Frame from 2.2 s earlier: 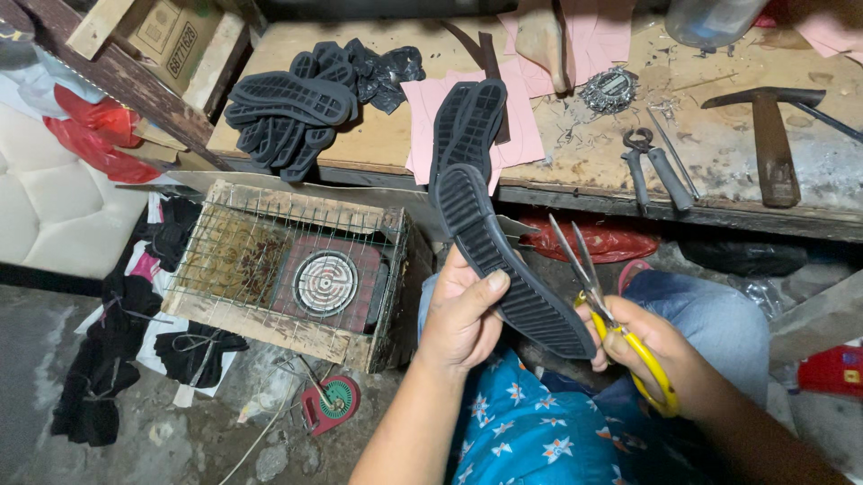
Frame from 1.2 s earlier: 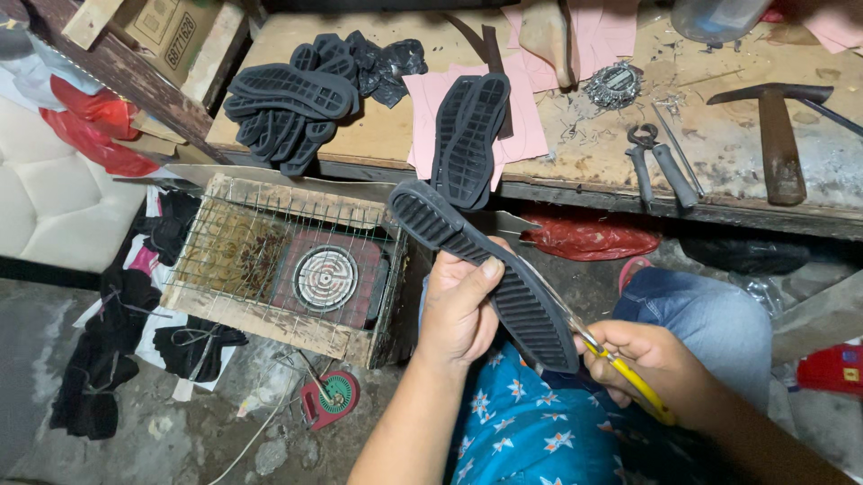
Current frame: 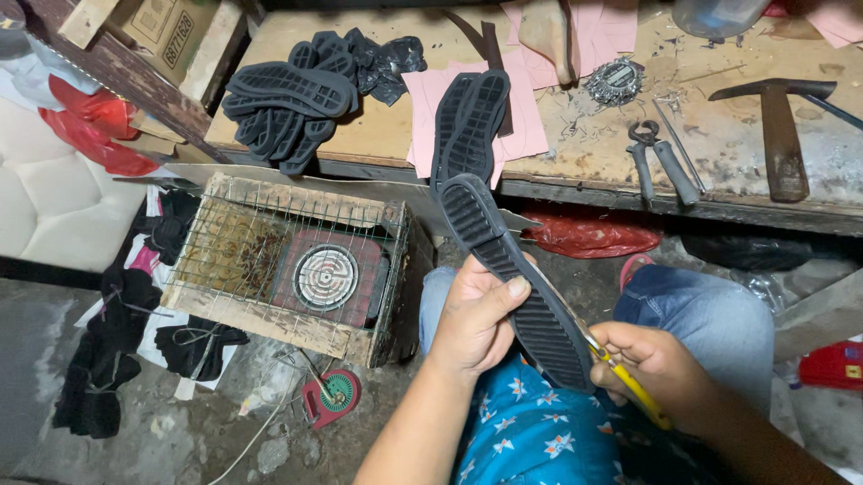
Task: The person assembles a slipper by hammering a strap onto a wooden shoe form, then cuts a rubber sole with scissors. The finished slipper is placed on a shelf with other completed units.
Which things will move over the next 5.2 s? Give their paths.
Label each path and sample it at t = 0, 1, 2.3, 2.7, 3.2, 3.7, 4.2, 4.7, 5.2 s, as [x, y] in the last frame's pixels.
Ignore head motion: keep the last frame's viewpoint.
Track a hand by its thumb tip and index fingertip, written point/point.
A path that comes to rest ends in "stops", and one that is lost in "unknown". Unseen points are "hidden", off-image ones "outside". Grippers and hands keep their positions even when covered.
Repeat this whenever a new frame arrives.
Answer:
black rubber sole: [515, 280] [522, 264] [499, 259] [519, 272] [530, 281] [524, 277] [527, 283] stops
yellow-handled scissors: [596, 348] [591, 274] [552, 256] [572, 271] [579, 270] [589, 281] [585, 280] [597, 289] [596, 287]
left hand: [522, 285]/[520, 260] [492, 251]/[502, 226] [479, 249]/[489, 218] [486, 253]/[503, 224] [501, 261]/[519, 235] [494, 262]/[509, 238] [508, 270]/[522, 246] [509, 276]/[520, 260] [516, 283]/[528, 261]
right hand: [590, 374]/[576, 357] [588, 319]/[604, 263] [552, 297]/[565, 249] [585, 308]/[589, 264] [585, 309]/[596, 275] [581, 327]/[604, 287] [576, 330]/[597, 278] [595, 339]/[616, 291] [595, 339]/[609, 282]

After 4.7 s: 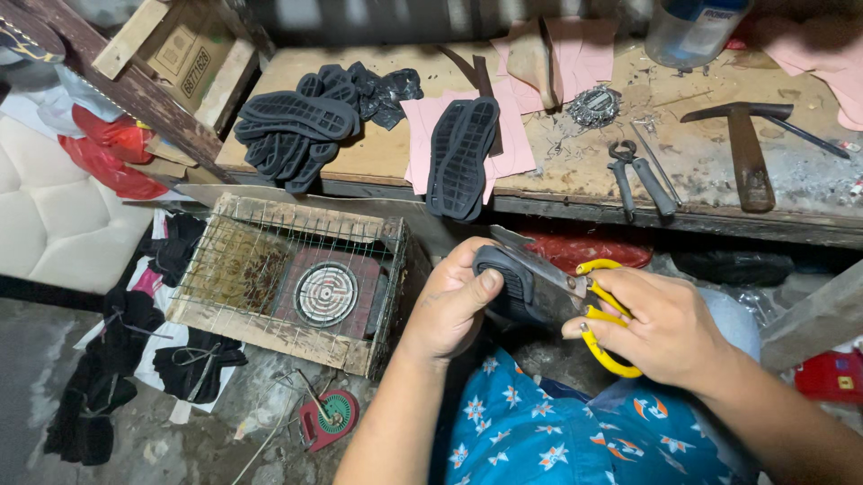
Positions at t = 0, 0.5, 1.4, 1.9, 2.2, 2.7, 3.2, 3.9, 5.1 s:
black rubber sole: [510, 283] [511, 285] [502, 290] [485, 292] [461, 291] [456, 293] [461, 299] [458, 313] [457, 319]
yellow-handled scissors: [577, 287] [577, 287] [585, 296] [564, 294] [549, 283] [543, 284] [543, 284] [542, 299] [569, 304]
left hand: [495, 273]/[506, 260] [501, 279]/[513, 261] [501, 290]/[509, 272] [483, 296]/[490, 278] [464, 298]/[471, 278] [460, 302]/[467, 284] [468, 310]/[476, 293] [466, 327]/[472, 306] [481, 342]/[469, 325]
right hand: [577, 333]/[594, 289] [577, 335]/[589, 282] [588, 341]/[596, 287] [570, 342]/[578, 292] [563, 328]/[566, 279] [558, 332]/[555, 272] [561, 334]/[560, 276] [553, 348]/[553, 284] [589, 351]/[594, 288]

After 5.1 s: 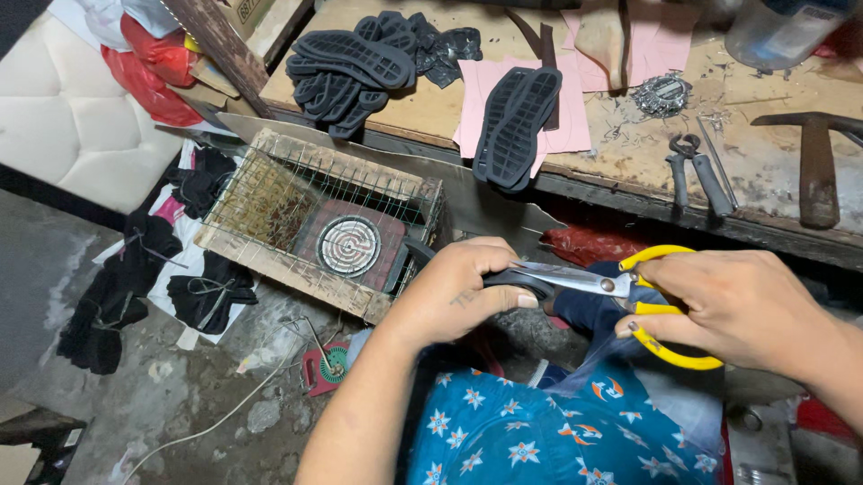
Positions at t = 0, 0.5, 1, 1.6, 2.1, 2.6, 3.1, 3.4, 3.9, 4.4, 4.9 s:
black rubber sole: [510, 280] [519, 271] [505, 274] [454, 192] [476, 224] [456, 227] [452, 229] [464, 242] [454, 236] [465, 237] [485, 252]
yellow-handled scissors: [616, 287] [602, 283] [581, 290] [590, 272] [567, 286] [570, 288] [578, 297] [578, 300] [579, 304] [579, 304] [591, 295]
left hand: [531, 306]/[519, 289] [504, 271]/[502, 253] [500, 285]/[502, 266] [421, 222]/[426, 211] [476, 244]/[469, 208] [482, 252]/[477, 214] [488, 262]/[474, 210] [491, 267]/[474, 216] [496, 274]/[474, 216] [503, 286]/[484, 220] [523, 302]/[502, 240]
right hand: [630, 334]/[645, 275] [593, 316]/[586, 288] [578, 333]/[597, 284] [580, 300]/[576, 274] [561, 326]/[573, 283] [564, 324]/[573, 288] [583, 338]/[589, 295] [574, 342]/[588, 299] [585, 345]/[592, 310] [577, 348]/[591, 302] [575, 337]/[572, 292]

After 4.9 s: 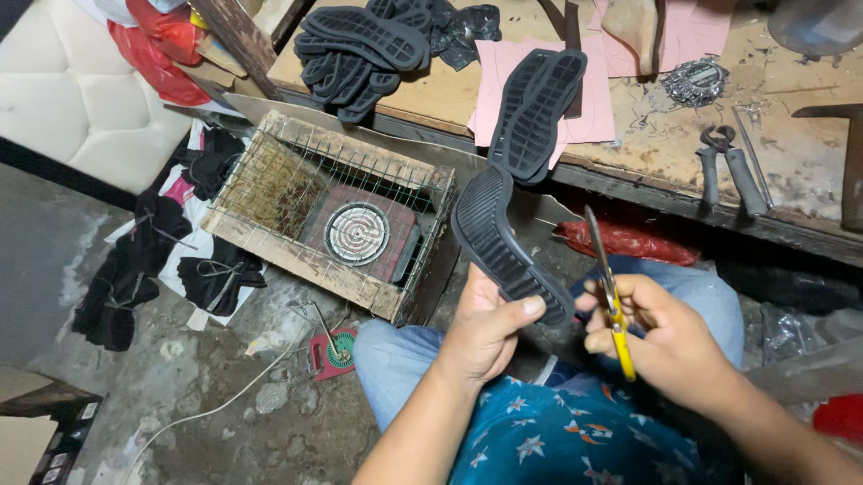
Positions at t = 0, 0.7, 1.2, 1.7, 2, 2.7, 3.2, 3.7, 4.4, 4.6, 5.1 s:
black rubber sole: [499, 251] [488, 253] [477, 247] [471, 247] [469, 251] [487, 265] [490, 270] [496, 271] stops
yellow-handled scissors: [611, 299] [598, 321] [599, 326] [595, 322] [592, 323] [586, 319] [588, 318] [586, 327] [582, 329] [578, 333] [591, 344]
left hand: [538, 306]/[517, 238] [498, 264]/[485, 213] [494, 264]/[498, 247] [495, 265]/[502, 250] [496, 268]/[502, 253] [507, 281]/[514, 265] [509, 285]/[514, 264] [512, 291]/[520, 268] [492, 277]/[510, 265] [495, 277]/[513, 268] [499, 278]/[519, 271]
right hand: [591, 343]/[590, 294] [593, 371]/[608, 322] [599, 377]/[612, 342] [589, 371]/[606, 332] [587, 371]/[601, 330] [583, 369]/[588, 311] [582, 369]/[596, 324] [590, 368]/[592, 328] [582, 375]/[583, 323] [586, 372]/[582, 334] [580, 362]/[565, 342]

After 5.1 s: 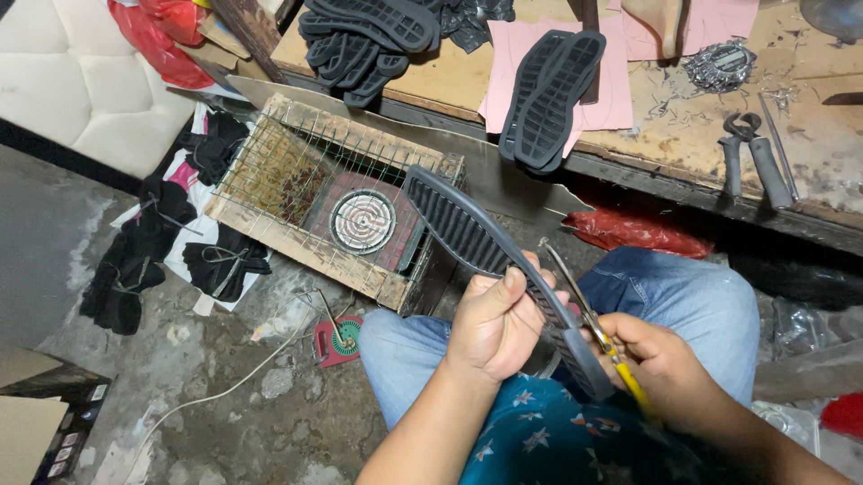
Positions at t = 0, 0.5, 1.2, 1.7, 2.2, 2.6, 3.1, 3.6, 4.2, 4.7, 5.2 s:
black rubber sole: [515, 268] [516, 265] [524, 271] [526, 251] [575, 316] [532, 276] [528, 280] stops
yellow-handled scissors: [603, 339] [603, 351] [614, 320] [647, 282] [646, 266] [630, 275] [623, 284] [626, 289] [638, 288] [630, 296] [627, 299]
left hand: [512, 273]/[532, 266] [522, 272]/[530, 253] [520, 273]/[539, 262] [532, 287]/[535, 248] [530, 264]/[548, 252] [515, 265]/[530, 226] [515, 272]/[530, 235] [514, 272]/[530, 235] [521, 277]/[532, 235] [527, 284]/[534, 237] [526, 283]/[534, 240]
right hand: [591, 358]/[576, 337] [598, 374]/[587, 361] [618, 348]/[589, 325] [634, 303]/[619, 282] [606, 325]/[608, 281] [626, 327]/[640, 270] [616, 334]/[642, 285] [624, 337]/[647, 288] [637, 337]/[652, 288] [622, 344]/[646, 292] [622, 349]/[645, 307]

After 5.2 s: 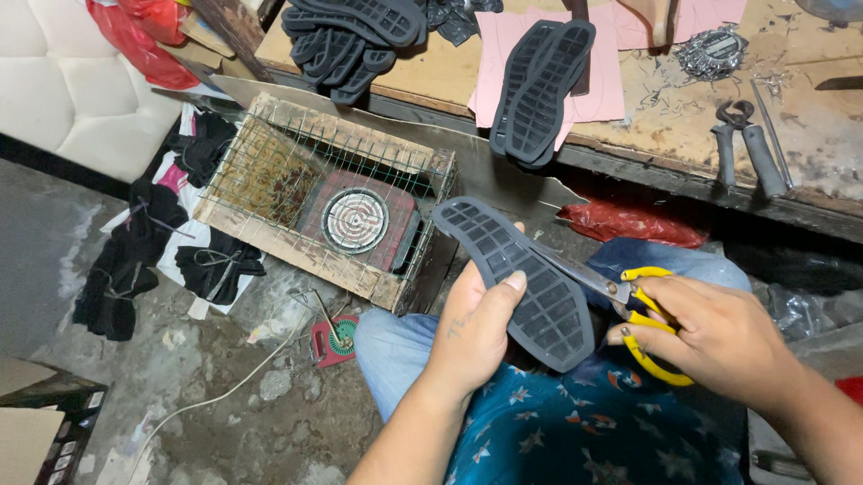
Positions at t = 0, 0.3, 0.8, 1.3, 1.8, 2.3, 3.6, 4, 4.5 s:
black rubber sole: [519, 279] [516, 277] [506, 271] [503, 275] [516, 279] [518, 282] [521, 275] [536, 303] [530, 304]
yellow-handled scissors: [619, 292] [617, 292] [618, 290] [615, 293] [618, 294] [619, 297] [604, 294] [632, 245] [631, 252]
left hand: [516, 279]/[524, 236] [517, 281]/[520, 233] [494, 267]/[495, 219] [487, 265]/[486, 220] [504, 277]/[510, 230] [509, 279]/[512, 234] [459, 229]/[489, 178] [492, 242]/[523, 191] [494, 245]/[531, 205]
right hand: [614, 342]/[637, 300] [616, 341]/[633, 292] [607, 340]/[631, 291] [614, 342]/[631, 296] [613, 343]/[631, 293] [614, 346]/[635, 299] [593, 335]/[591, 306] [621, 292]/[656, 242] [628, 296]/[659, 250]

